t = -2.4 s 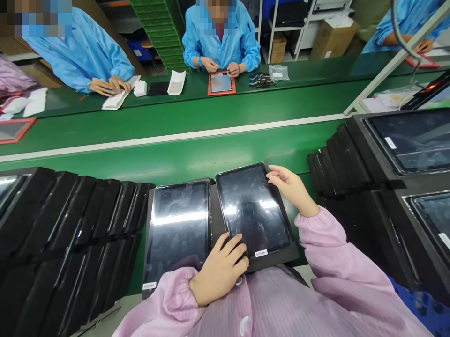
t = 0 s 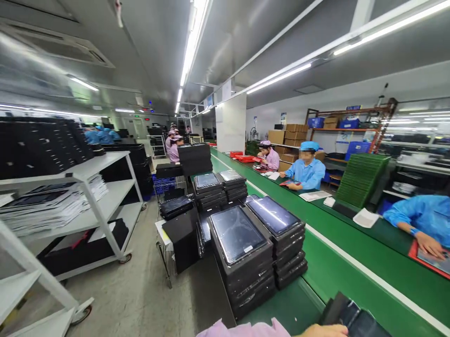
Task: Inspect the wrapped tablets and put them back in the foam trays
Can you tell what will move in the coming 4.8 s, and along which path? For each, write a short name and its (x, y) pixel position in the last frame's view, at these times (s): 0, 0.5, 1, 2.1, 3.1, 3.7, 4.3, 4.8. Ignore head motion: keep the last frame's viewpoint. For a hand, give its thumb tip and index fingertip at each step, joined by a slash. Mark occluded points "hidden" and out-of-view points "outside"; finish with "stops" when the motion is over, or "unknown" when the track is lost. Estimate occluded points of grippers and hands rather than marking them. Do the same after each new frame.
film-wrapped grey tablet: (346, 316) outside outside outside outside outside outside outside
film-wrapped grey tablet: (366, 326) outside outside outside outside outside outside outside

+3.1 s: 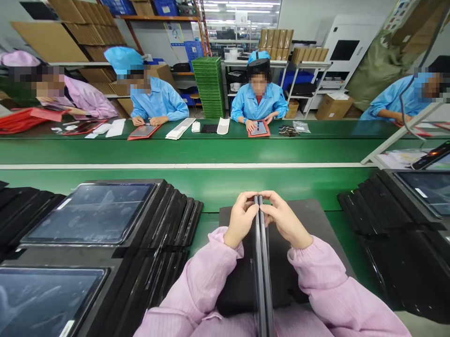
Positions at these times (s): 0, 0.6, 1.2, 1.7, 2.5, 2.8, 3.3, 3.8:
film-wrapped grey tablet: (259, 267) (257, 267) (258, 265) (259, 270) (269, 273) (266, 245) (261, 206) (286, 288)
film-wrapped grey tablet: (267, 267) (265, 267) (265, 265) (266, 270) (279, 273) (275, 246) (269, 206) (299, 290)
left hand: (257, 206)/(258, 196) (256, 207)/(258, 197) (258, 214)/(258, 196) (256, 229)/(251, 202) (256, 201)/(263, 187) (254, 187)/(264, 177) (252, 186)/(254, 173) (276, 226)/(271, 182)
right hand: (259, 207)/(257, 198) (259, 208)/(257, 198) (260, 216)/(256, 198) (260, 234)/(264, 200) (273, 206)/(265, 189) (272, 192)/(261, 181) (270, 190)/(272, 172) (301, 226)/(293, 190)

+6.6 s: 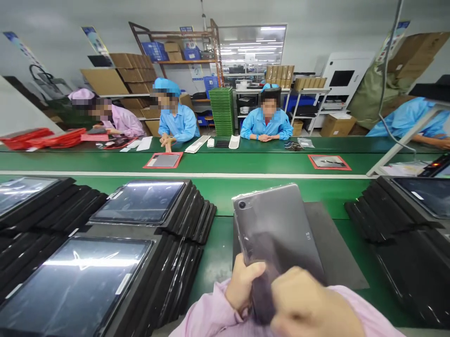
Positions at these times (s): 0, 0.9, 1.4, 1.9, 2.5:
film-wrapped grey tablet: (276, 243) (245, 246) (265, 242) (280, 234) (293, 217)
film-wrapped grey tablet: hidden (333, 198) (332, 233) stops
left hand: (267, 266)/(267, 261) (235, 249)/(231, 248) (244, 255)/(244, 245) (259, 258)/(257, 249) (291, 265)/(290, 228)
right hand: (269, 299)/(298, 317) (338, 234)/(333, 215) (293, 230)/(304, 242) outside (289, 229)/(288, 218)

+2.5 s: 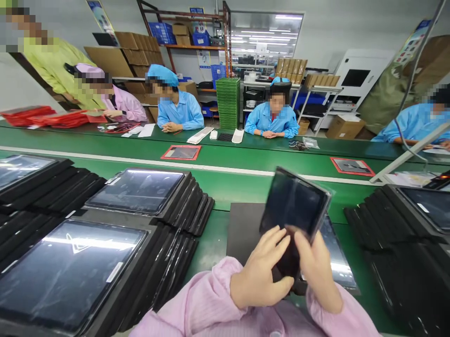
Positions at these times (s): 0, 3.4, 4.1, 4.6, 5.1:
film-wrapped grey tablet: (429, 208) (237, 241) stops
black foam tray: (432, 232) (265, 244) (266, 241) stops
left hand: (285, 269)/(288, 231) (220, 241)/(214, 231) (221, 243)/(217, 234) (222, 232)/(216, 216) (225, 225)/(220, 213)
right hand: (287, 232)/(287, 220) (312, 231)/(309, 230) (235, 263)/(236, 273) (250, 282)/(242, 284) (249, 215)/(246, 223)

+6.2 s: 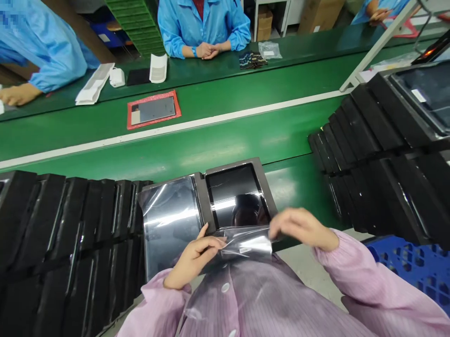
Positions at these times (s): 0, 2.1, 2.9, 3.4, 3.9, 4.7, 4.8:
film-wrapped grey tablet: (172, 227) (176, 234) (157, 286) (163, 282) (157, 259) (182, 256) (180, 258)
film-wrapped grey tablet: (238, 204) (178, 241) (138, 285) (142, 282) (148, 253) (186, 255) (184, 257)
left hand: (217, 246)/(221, 249) (153, 235)/(149, 220) (102, 335)/(124, 277) (105, 335)/(127, 275) (118, 268)/(140, 244) (159, 188)/(159, 173) (156, 189)/(155, 177)

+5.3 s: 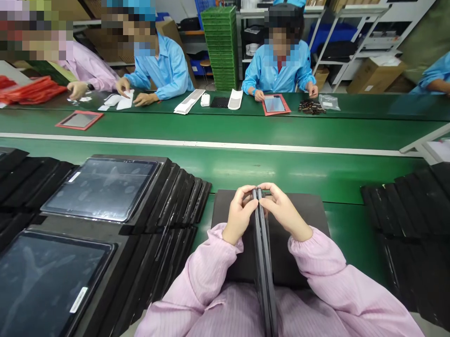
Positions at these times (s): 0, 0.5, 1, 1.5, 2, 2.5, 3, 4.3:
film-wrapped grey tablet: (261, 262) (261, 261) (261, 260) (262, 258) (265, 254) (266, 256) (264, 269) (262, 263)
film-wrapped grey tablet: (268, 262) (268, 261) (268, 260) (269, 258) (272, 254) (275, 257) (273, 269) (271, 263)
left hand: (256, 200)/(254, 190) (257, 200)/(254, 190) (258, 208)/(255, 189) (261, 214)/(255, 188) (261, 215)/(250, 189) (260, 257)/(257, 220) (254, 192)/(265, 180) (249, 203)/(257, 187)
right hand: (259, 201)/(257, 190) (258, 199)/(257, 191) (259, 209)/(257, 190) (259, 216)/(255, 187) (263, 218)/(266, 187) (279, 244)/(270, 218) (271, 204)/(262, 188) (263, 206)/(254, 190)

